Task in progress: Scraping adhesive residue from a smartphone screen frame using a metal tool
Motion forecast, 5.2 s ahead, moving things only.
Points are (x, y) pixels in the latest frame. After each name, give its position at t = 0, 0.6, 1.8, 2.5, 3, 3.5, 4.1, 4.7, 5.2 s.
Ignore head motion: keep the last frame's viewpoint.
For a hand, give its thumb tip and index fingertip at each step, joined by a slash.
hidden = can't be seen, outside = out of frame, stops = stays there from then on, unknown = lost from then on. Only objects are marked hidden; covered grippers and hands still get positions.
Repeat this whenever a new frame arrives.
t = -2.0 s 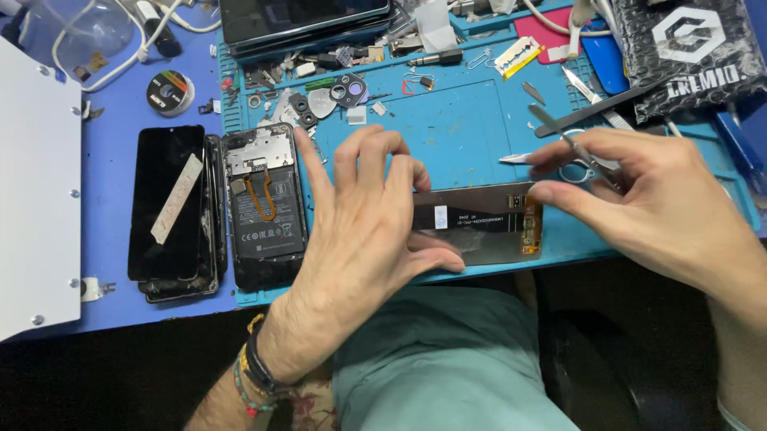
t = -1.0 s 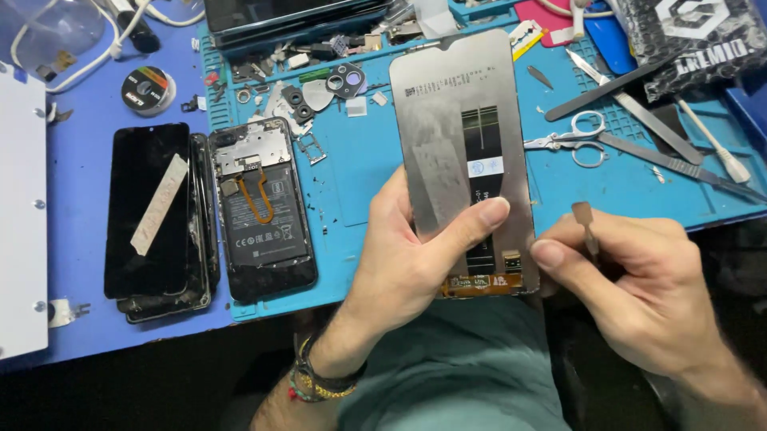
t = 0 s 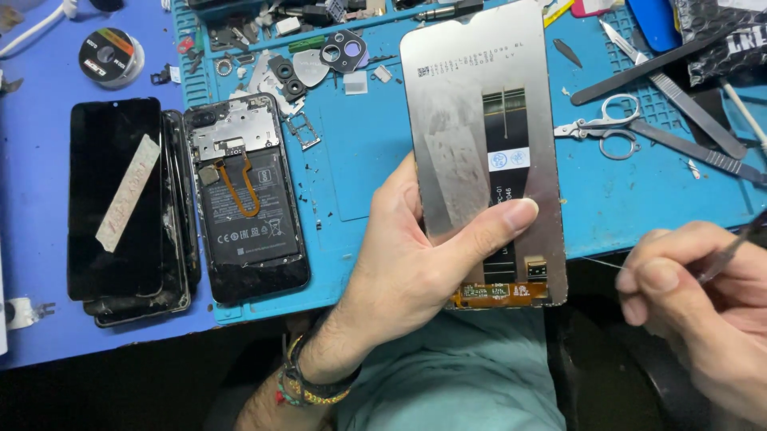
phone screen panel with silver back: (484, 158) (478, 149) (471, 148) (491, 158) (478, 158) (489, 167) (519, 195) (520, 201) (511, 200)
metal spatula scraping tool: (723, 257) (624, 210) (676, 310) (635, 201) (689, 281) (707, 195) (735, 56) (745, 18) outside
left hand: (526, 209)/(501, 171) (528, 208)/(495, 167) (514, 197)/(490, 151) (540, 216)/(511, 170) (520, 211)/(500, 154) (533, 224)/(508, 160) (555, 257)/(530, 206) (549, 264)/(523, 213) (544, 257)/(529, 185)
right hand: (647, 265)/(633, 283) (554, 231)/(561, 249) (603, 308)/(590, 315) (574, 195)/(573, 224) (598, 280)/(579, 271) (686, 267)/(665, 246) (625, 73)/(610, 25) (659, 10)/(640, 67) (677, 169)/(638, 171)

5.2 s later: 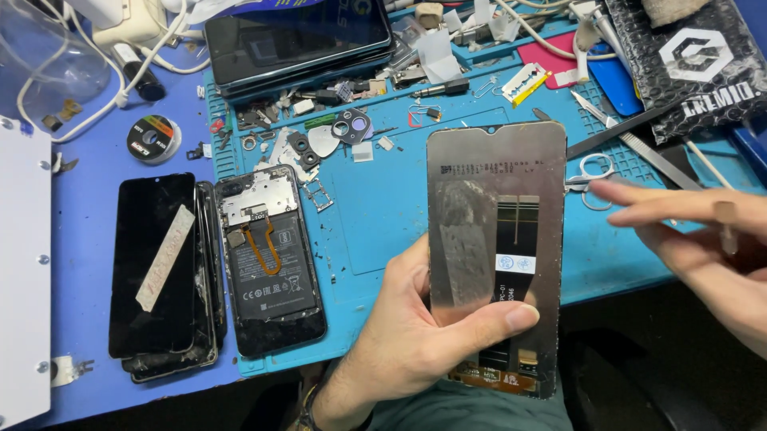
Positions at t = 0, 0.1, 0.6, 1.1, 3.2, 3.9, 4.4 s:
phone screen panel with silver back: (496, 257) (495, 256) (500, 246) (503, 245) (441, 222) (446, 199) (454, 207)
metal spatula scraping tool: (727, 237) (710, 238) (656, 205) (656, 199) (677, 283) (578, 268) (596, 278)
left hand: (527, 309)/(512, 242) (528, 307)/(513, 241) (531, 302)/(512, 254) (534, 298)/(505, 277) (470, 255)/(460, 222) (498, 322)/(495, 286) (506, 315)/(500, 288)
right hand: (643, 222)/(610, 224) (636, 244)/(609, 229) (584, 213)/(575, 187) (578, 189)/(560, 203) (605, 285)/(592, 232) (517, 275)/(519, 245) (532, 301)/(539, 285)

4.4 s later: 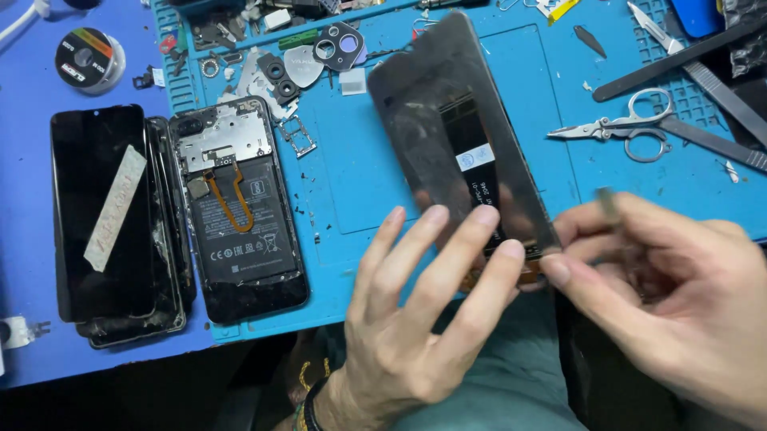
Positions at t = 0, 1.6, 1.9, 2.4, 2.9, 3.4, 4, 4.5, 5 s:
phone screen panel with silver back: (463, 150) (364, 394) (364, 399) (367, 403) (372, 406) (375, 401) (374, 399) (375, 364) (385, 367)
metal spatula scraping tool: (626, 239) (690, 115) stops
grey cleaning rag: hidden hidden (437, 236) (464, 209) (394, 238) (404, 242) (370, 216) (444, 258) outside
left hand: (520, 283)/(516, 251) (392, 423)/(414, 382) (388, 430)/(406, 390) outside/(411, 394) outside/(414, 405) (395, 430)/(407, 393) (393, 424)/(401, 385) (397, 386)/(404, 346) (426, 388)/(434, 375)

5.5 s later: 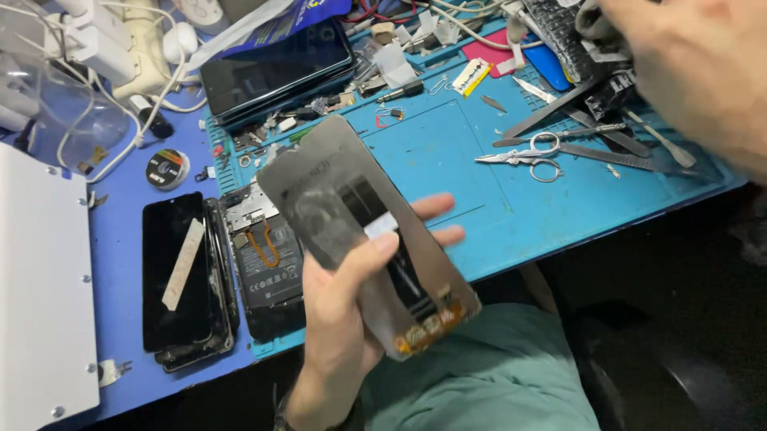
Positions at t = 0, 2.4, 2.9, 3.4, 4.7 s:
phone screen panel with silver back: (369, 237) (405, 199) (398, 191) (393, 196) (399, 199)
metal spatula scraping tool: (558, 135) (553, 208) (569, 213) (568, 276) (509, 291)
left hand: (394, 246)/(410, 201) (468, 258)/(464, 262) (479, 281)/(461, 250) (449, 232)/(448, 234) (458, 242)/(451, 257)
right hand: (643, 42)/(590, 18) (602, 272)/(553, 200) (583, 207)/(564, 202) (601, 282)/(571, 268) (525, 327)/(503, 281)

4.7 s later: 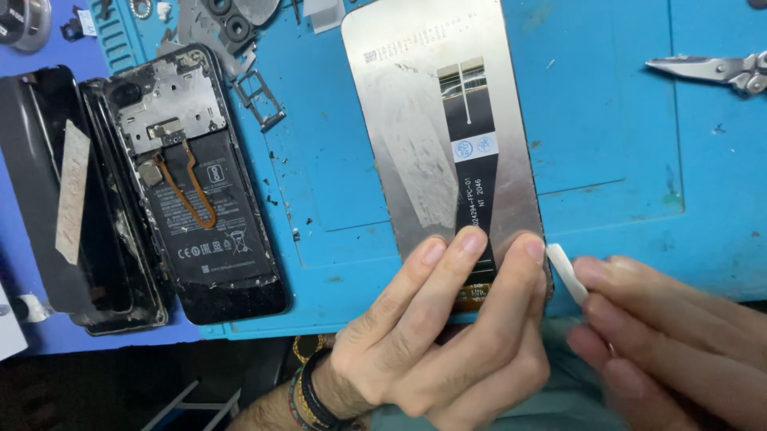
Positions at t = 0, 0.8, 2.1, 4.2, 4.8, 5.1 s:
phone screen panel with silver back: (446, 150) (441, 143) (443, 147) (401, 182) (436, 180) (432, 177)
metal spatula scraping tool: (587, 302) (572, 268) (573, 264) hidden (544, 294) (565, 272)
left hand: (549, 276)/(526, 297) (544, 282)/(522, 306) (546, 286)/(525, 302) (499, 342)/(467, 313) (349, 108)/outside (376, 23)/outside
right hand: (598, 372)/(591, 306) (597, 325)/(582, 281) (590, 324)/(578, 272) outside/(710, 205) (502, 318)/(523, 287) (500, 308)/(545, 269)

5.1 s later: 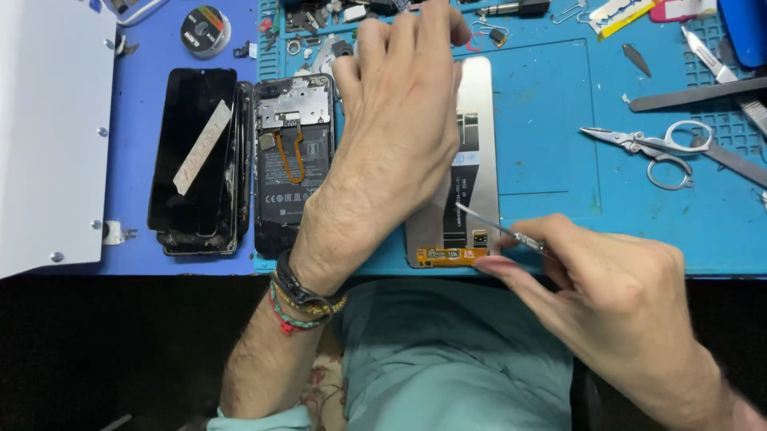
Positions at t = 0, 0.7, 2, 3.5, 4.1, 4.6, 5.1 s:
phone screen panel with silver back: (455, 163) (487, 125) (511, 141) (468, 145) (563, 211) (545, 202) (540, 205)
metal spatula scraping tool: (527, 242) (653, 194) (635, 204) (643, 220) (736, 219) outside (669, 204)
left hand: (443, 77)/(462, 47) (495, 172)/(436, 77) (518, 187)/(481, 104) (505, 193)/(464, 127) (544, 205)/(521, 164) (535, 205)/(524, 187) (530, 208)/(542, 189)
right hand: (484, 266)/(515, 240) (573, 220)/(566, 209) (591, 224)/(587, 253) (557, 241)/(566, 217) (661, 197)/(655, 176) outside (750, 231)/(692, 201)

